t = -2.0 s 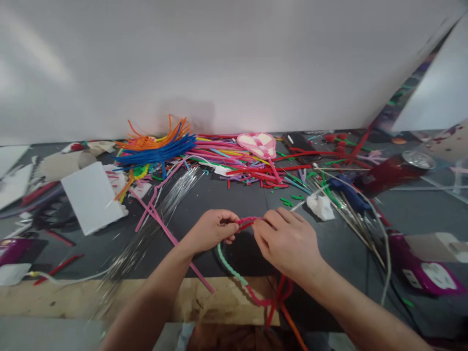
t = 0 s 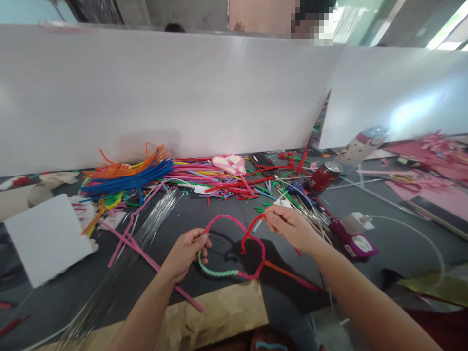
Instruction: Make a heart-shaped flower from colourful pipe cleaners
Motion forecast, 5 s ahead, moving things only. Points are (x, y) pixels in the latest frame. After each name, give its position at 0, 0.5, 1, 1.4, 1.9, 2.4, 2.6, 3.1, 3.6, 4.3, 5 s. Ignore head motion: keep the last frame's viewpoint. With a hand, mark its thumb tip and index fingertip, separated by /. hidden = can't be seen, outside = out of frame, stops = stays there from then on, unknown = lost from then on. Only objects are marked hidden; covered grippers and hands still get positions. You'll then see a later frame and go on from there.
pink and green heart frame with orange stem: (234, 250) (233, 257) (227, 258) (225, 258) (224, 257) (224, 259) (225, 262) (225, 266) (228, 265) (230, 272) (228, 280)
red pipe cleaner: (261, 216) (246, 231) (244, 260) (227, 247) (234, 240) (220, 244) (216, 242) (226, 239) (228, 245) (226, 247) (215, 257)
left hand: (212, 235)/(209, 242) (213, 236)/(211, 240) (211, 237)/(210, 237) (211, 236)/(210, 237) (211, 234)/(208, 237) (209, 234)/(208, 239) (208, 239)/(208, 241) (209, 239)/(208, 241) (214, 238)/(214, 238) (216, 243)/(215, 245) (215, 245)/(219, 240)
right hand: (267, 213)/(269, 225) (249, 230)/(247, 236) (251, 258)/(246, 263) (227, 245)/(230, 242) (248, 226)/(231, 229) (225, 234)/(224, 236) (227, 238)/(227, 242) (236, 241)/(229, 242) (237, 244)/(228, 246) (232, 244)/(225, 246) (223, 265)/(216, 261)

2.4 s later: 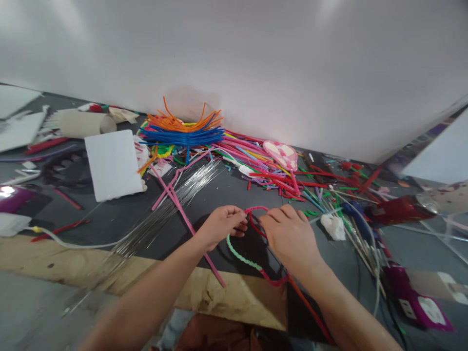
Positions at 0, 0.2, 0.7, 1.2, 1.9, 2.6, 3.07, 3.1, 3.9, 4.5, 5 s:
pink and green heart frame with orange stem: (260, 248) (259, 250) (259, 254) (263, 255) (264, 262) (259, 268) (259, 268) (259, 269) (259, 271) (269, 272) (276, 270)
red pipe cleaner: (257, 230) (252, 226) (264, 228) (267, 235) (265, 236) (249, 241) (248, 241) (248, 241) (257, 275) (274, 299) (278, 295)
left hand: (249, 216)/(246, 220) (246, 220)/(243, 222) (249, 221)/(245, 222) (255, 223)/(251, 222) (256, 229)/(251, 229) (253, 229)/(256, 226) (251, 232)/(254, 227) (251, 232)/(254, 227) (248, 234)/(252, 230) (256, 237)/(257, 234) (262, 237)/(262, 235)
right hand: (265, 223)/(262, 224) (265, 227)/(261, 230) (275, 235)/(265, 232) (277, 239)/(265, 235) (274, 237)/(264, 235) (255, 251)/(247, 244) (255, 250)/(247, 243) (255, 250)/(247, 243) (261, 295)/(253, 295) (261, 252)/(255, 263) (260, 242)/(255, 253)

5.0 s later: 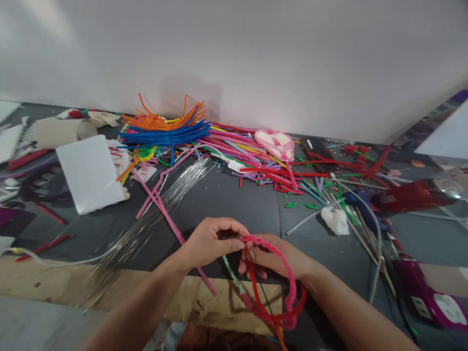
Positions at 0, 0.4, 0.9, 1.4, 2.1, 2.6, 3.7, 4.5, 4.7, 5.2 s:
red pipe cleaner: (265, 313) (268, 295) (277, 293) stops
left hand: (248, 245)/(249, 242) (243, 239)/(247, 238) (242, 238)/(246, 235) (241, 238)/(247, 238) (245, 239)/(250, 227) (247, 243)/(250, 225) (244, 238)/(249, 217) (251, 237)/(242, 218) stops
right hand: (247, 251)/(244, 260) (254, 233)/(254, 235) (260, 244)/(255, 250) (257, 241)/(255, 248) (250, 244)/(256, 255) (249, 248)/(253, 257) (253, 241)/(254, 250) (253, 243)/(255, 252) (253, 242)/(256, 251) (253, 241)/(252, 248)

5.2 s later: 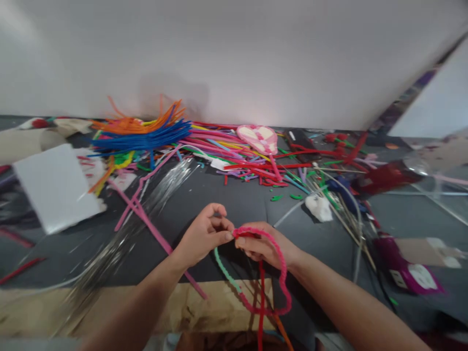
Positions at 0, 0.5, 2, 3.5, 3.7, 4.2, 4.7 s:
pink and green heart frame with orange stem: (253, 273) (253, 274) (239, 266) (237, 285) (245, 297) (247, 275) (243, 246)
red pipe cleaner: (263, 288) (264, 287) (259, 292) (227, 292) (233, 303) (241, 276) (240, 240)
left hand: (235, 235)/(222, 217) (238, 234)/(226, 219) (228, 227)/(226, 231) (219, 228)/(218, 233) (222, 232)/(225, 234) (223, 226)/(225, 227) (215, 213)/(216, 218)
right hand: (237, 240)/(238, 247) (236, 240)/(238, 248) (241, 237)/(241, 243) (286, 233)/(280, 231) (233, 239)/(234, 239) (235, 251)/(229, 259) (275, 222)/(267, 220)

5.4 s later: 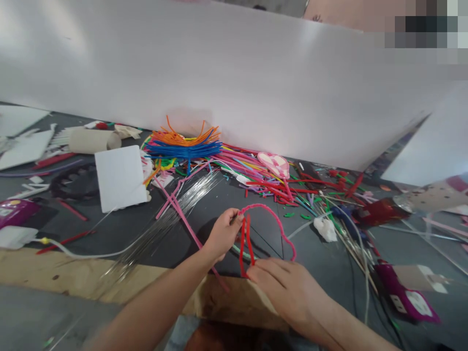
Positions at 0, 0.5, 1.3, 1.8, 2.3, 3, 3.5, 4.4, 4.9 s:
pink and green heart frame with orange stem: (265, 246) (266, 241) (265, 244) (276, 276) (277, 273) (278, 268) (278, 265) (281, 264) (283, 257)
red pipe cleaner: (246, 273) (253, 272) (265, 247) (265, 284) (270, 290) (272, 282) (270, 271) (277, 241) (259, 228)
left hand: (247, 214)/(244, 220) (245, 212)/(243, 217) (246, 213)/(242, 220) (260, 225)/(259, 228) unknown
right hand: (263, 279)/(248, 278) (255, 280)/(261, 299) (292, 249)/(285, 246) (261, 238)/(258, 247) (267, 237)/(258, 235) (275, 227)/(267, 227) (269, 256)/(257, 262) (287, 219)/(279, 214) (266, 240)/(260, 241)

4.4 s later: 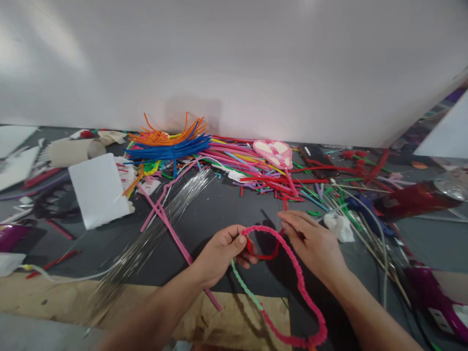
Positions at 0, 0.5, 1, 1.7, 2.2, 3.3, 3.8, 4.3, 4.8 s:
pink and green heart frame with orange stem: (276, 287) (280, 278) (281, 300) (273, 287) (270, 289) (267, 280) (270, 300) (266, 300) (262, 275)
red pipe cleaner: (273, 253) (252, 238) (255, 241) (261, 228) (258, 238) (267, 221) (263, 236) (246, 271) (239, 297)
left hand: (249, 235)/(248, 243) (250, 235)/(249, 241) (255, 242)/(253, 251) (259, 252)/(257, 248) (258, 251)/(250, 253) (251, 240)/(246, 246) (250, 261)/(247, 266) (249, 253)/(240, 265) (239, 244)/(239, 253)
right hand: (286, 225)/(277, 217) (259, 253)/(254, 252) (252, 255)/(272, 270) (262, 248)/(276, 264) (262, 264)/(262, 274) (286, 265)/(275, 255) (274, 253)/(264, 253) (252, 288)/(252, 288) (256, 311)/(247, 303)

